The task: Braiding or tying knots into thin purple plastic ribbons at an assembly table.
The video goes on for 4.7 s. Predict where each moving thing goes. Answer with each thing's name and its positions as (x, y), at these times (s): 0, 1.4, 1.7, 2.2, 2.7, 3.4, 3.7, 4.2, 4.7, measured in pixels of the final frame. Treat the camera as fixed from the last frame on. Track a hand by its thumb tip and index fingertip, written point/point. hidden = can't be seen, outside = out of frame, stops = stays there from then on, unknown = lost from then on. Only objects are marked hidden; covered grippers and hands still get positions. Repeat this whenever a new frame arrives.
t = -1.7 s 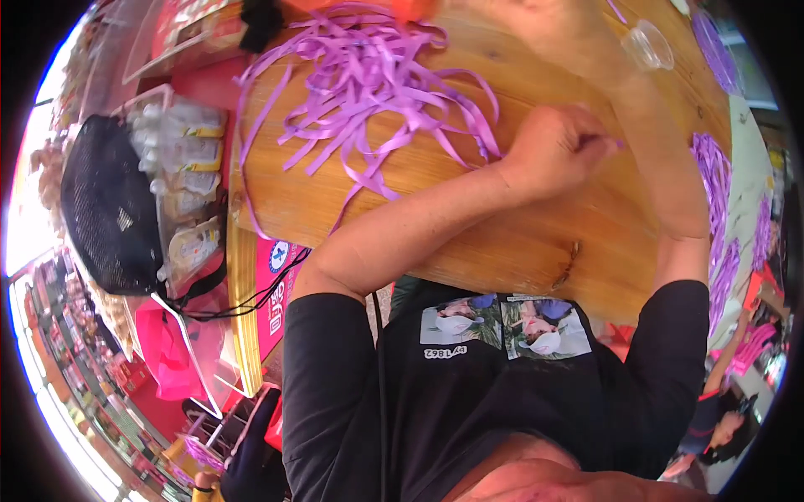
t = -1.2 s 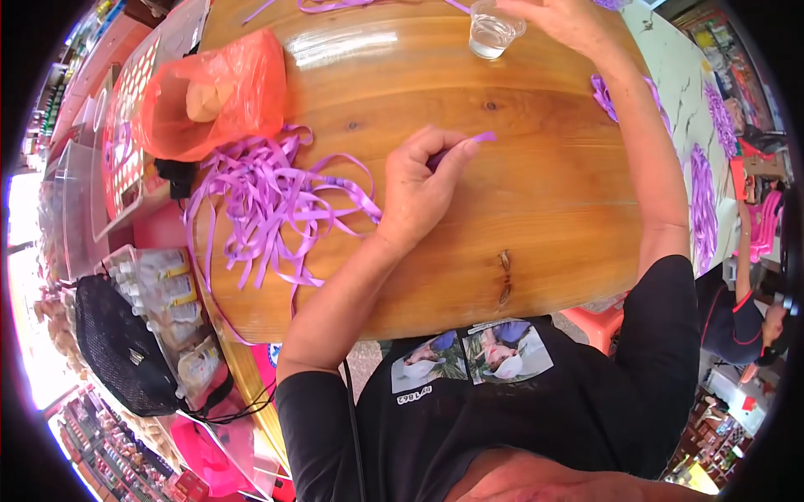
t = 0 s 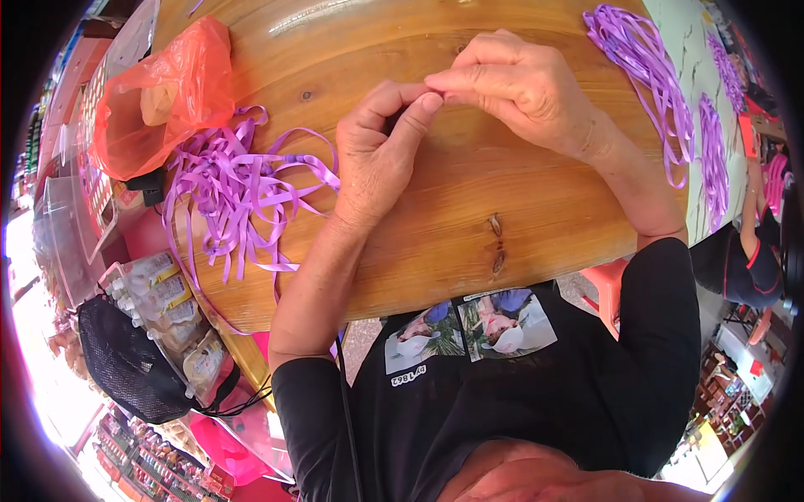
thin purple ribbon: (442, 95) (423, 82) (423, 92) (437, 95) (429, 92) (426, 91) (425, 95) (444, 96) (451, 97)
left hand: (436, 101)/(438, 101) (425, 96)/(421, 86) (422, 99)/(423, 89) (432, 98)/(431, 95) (429, 101)/(423, 91) (412, 96)/(416, 90) (416, 100)/(421, 92) (440, 112)/(436, 91) (440, 114)/(439, 102)
right hand: (459, 101)/(441, 84) (453, 81)/(441, 65) (464, 96)/(447, 77) (476, 99)/(461, 70) (464, 97)/(462, 82) (460, 85)/(454, 70) (463, 93)/(456, 75) (471, 86)/(470, 76) (486, 89)/(488, 81)

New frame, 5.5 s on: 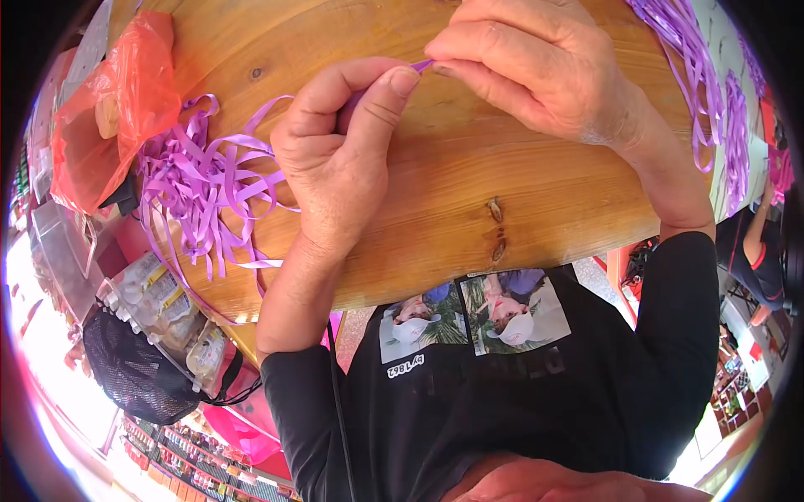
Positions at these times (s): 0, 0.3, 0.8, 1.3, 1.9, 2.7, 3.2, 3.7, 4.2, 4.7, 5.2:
thin purple ribbon: (421, 67) (405, 63) (418, 76) (366, 57) (363, 150) (391, 85) (492, 36) (483, 21) (356, 89) (356, 86) (369, 75)
left hand: (400, 77)/(401, 70) (379, 70)/(382, 65) (402, 85)/(401, 75) (339, 76)/(341, 69) (71, 254)/(83, 227) (316, 68)/(248, 16) (421, 73)/(412, 37) (463, 31)/(462, 15) outside outside outside
right hand: (477, 67)/(467, 39) (474, 56)/(456, 10) (478, 82)/(454, 51) (460, 50)/(456, 34) (488, 128)/(454, 103) (556, 65)/(525, 48) (609, 37)/(598, 10) (540, 7)/outside unknown

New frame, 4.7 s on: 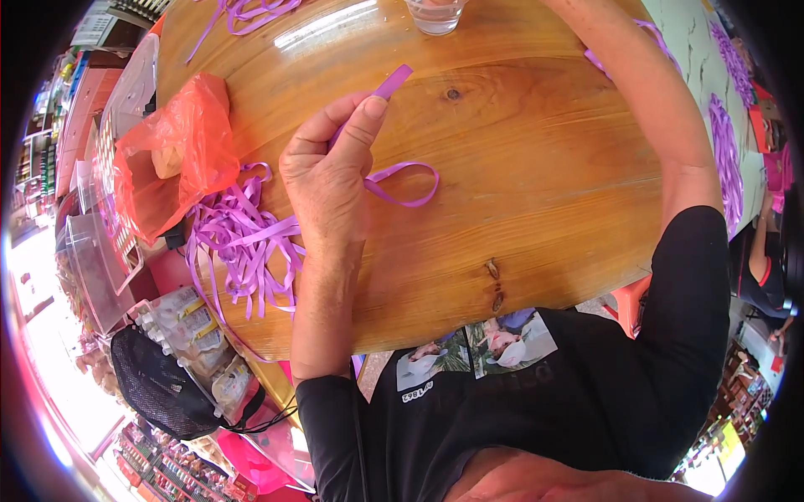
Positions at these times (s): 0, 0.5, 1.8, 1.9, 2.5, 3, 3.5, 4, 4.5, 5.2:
thin purple ribbon: (383, 174) (393, 171) (422, 199) (422, 200) (414, 214) (418, 211) (420, 204) stops
left hand: (370, 102)/(370, 98) (373, 104)/(376, 96) (410, 111)/(404, 96) (410, 111)/(403, 99) (411, 124)/(414, 115) (426, 118)/(422, 110) (417, 116)/(411, 106) (396, 119)/(418, 117) (405, 116)/(418, 111) (409, 115)/(424, 114)
right hand: outside (438, 95)/(409, 74) (448, 111)/(432, 78) (448, 107)/(437, 80) (467, 127)/(434, 100) (455, 97)/(450, 84) (451, 109)/(445, 105) (456, 114)/(443, 93) (467, 113)/(463, 103) (464, 117)/(452, 100)

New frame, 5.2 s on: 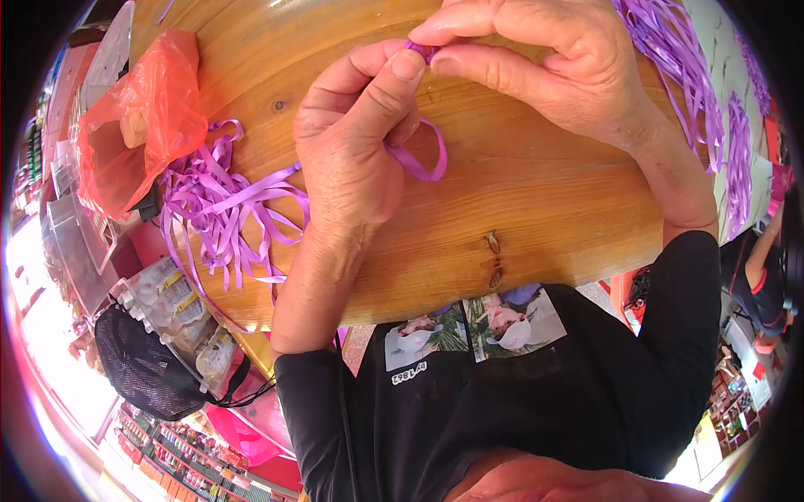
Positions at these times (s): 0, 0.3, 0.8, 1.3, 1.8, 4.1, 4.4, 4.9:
thin purple ribbon: (413, 167) (416, 170) (406, 165) (395, 169) (384, 165) (410, 176) (408, 172) (416, 174)
left hand: (400, 53)/(419, 53) (412, 63)/(428, 55) (402, 55)/(423, 47) (398, 65)/(390, 47) (386, 57)/(379, 40) (427, 67)/(428, 64) (411, 57)/(407, 55) (411, 56)/(414, 51)
right hand: (475, 54)/(459, 30) (475, 61)/(472, 35) (487, 34)/(468, 17) (472, 62)/(426, 9) (473, 36)/(442, 9) (490, 58)/(458, 30) (466, 70)/(465, 36) (462, 50)/(451, 36)

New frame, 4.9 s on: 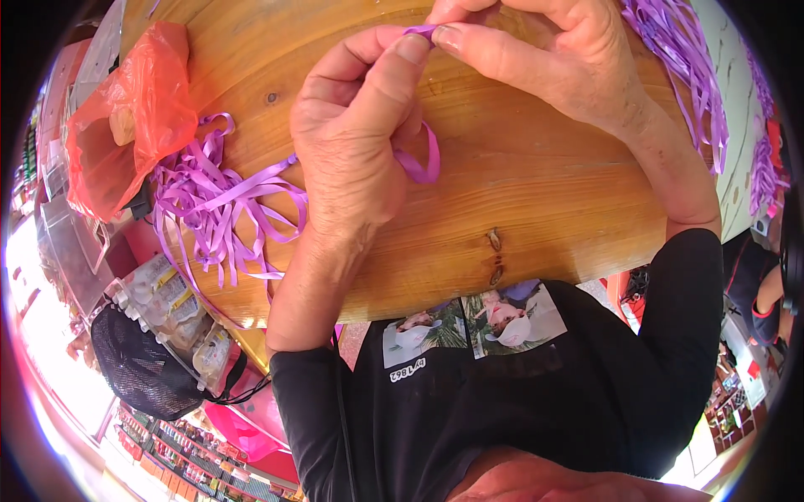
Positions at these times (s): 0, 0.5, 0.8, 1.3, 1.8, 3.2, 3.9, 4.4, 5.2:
left hand: (412, 44)/(416, 39) (398, 41)/(413, 40) (410, 46)/(419, 46) (406, 38)/(412, 41) (411, 46)/(407, 39) (411, 52)/(418, 45) (399, 48)/(424, 40) (422, 59)/(433, 50) (414, 58)/(418, 43)
right hand: (470, 39)/(458, 24) (490, 64)/(476, 38) (474, 40)/(442, 12) (466, 28)/outside (465, 42)/(463, 28) (455, 32)/(443, 42) (483, 45)/(464, 17) (496, 42)/(494, 33) (497, 46)/(493, 45)

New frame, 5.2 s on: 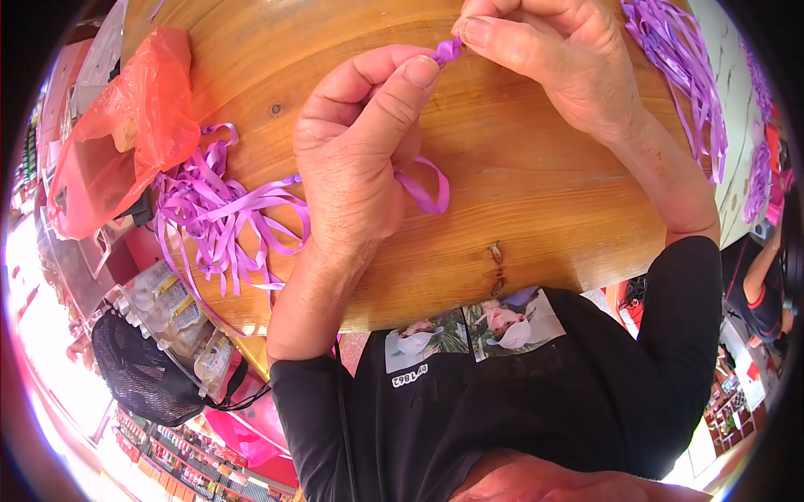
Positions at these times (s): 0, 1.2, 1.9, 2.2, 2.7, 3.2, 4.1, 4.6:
thin purple ribbon: (421, 197) (394, 192) (402, 197) (425, 228) (488, 205) (505, 156) (632, 169) (643, 153)
left hand: (420, 72)/(424, 55) (402, 70)/(395, 60) (415, 70)/(410, 59) (457, 92)/(454, 78) (453, 203)/(452, 183) (391, 237)/(386, 214) (426, 308)/(412, 182) (410, 237)/(411, 233)
right hand: (507, 63)/(502, 61) (513, 70)/(487, 36) (507, 79)/outside (541, 129)/(553, 128) (573, 212)/(568, 210) unknown

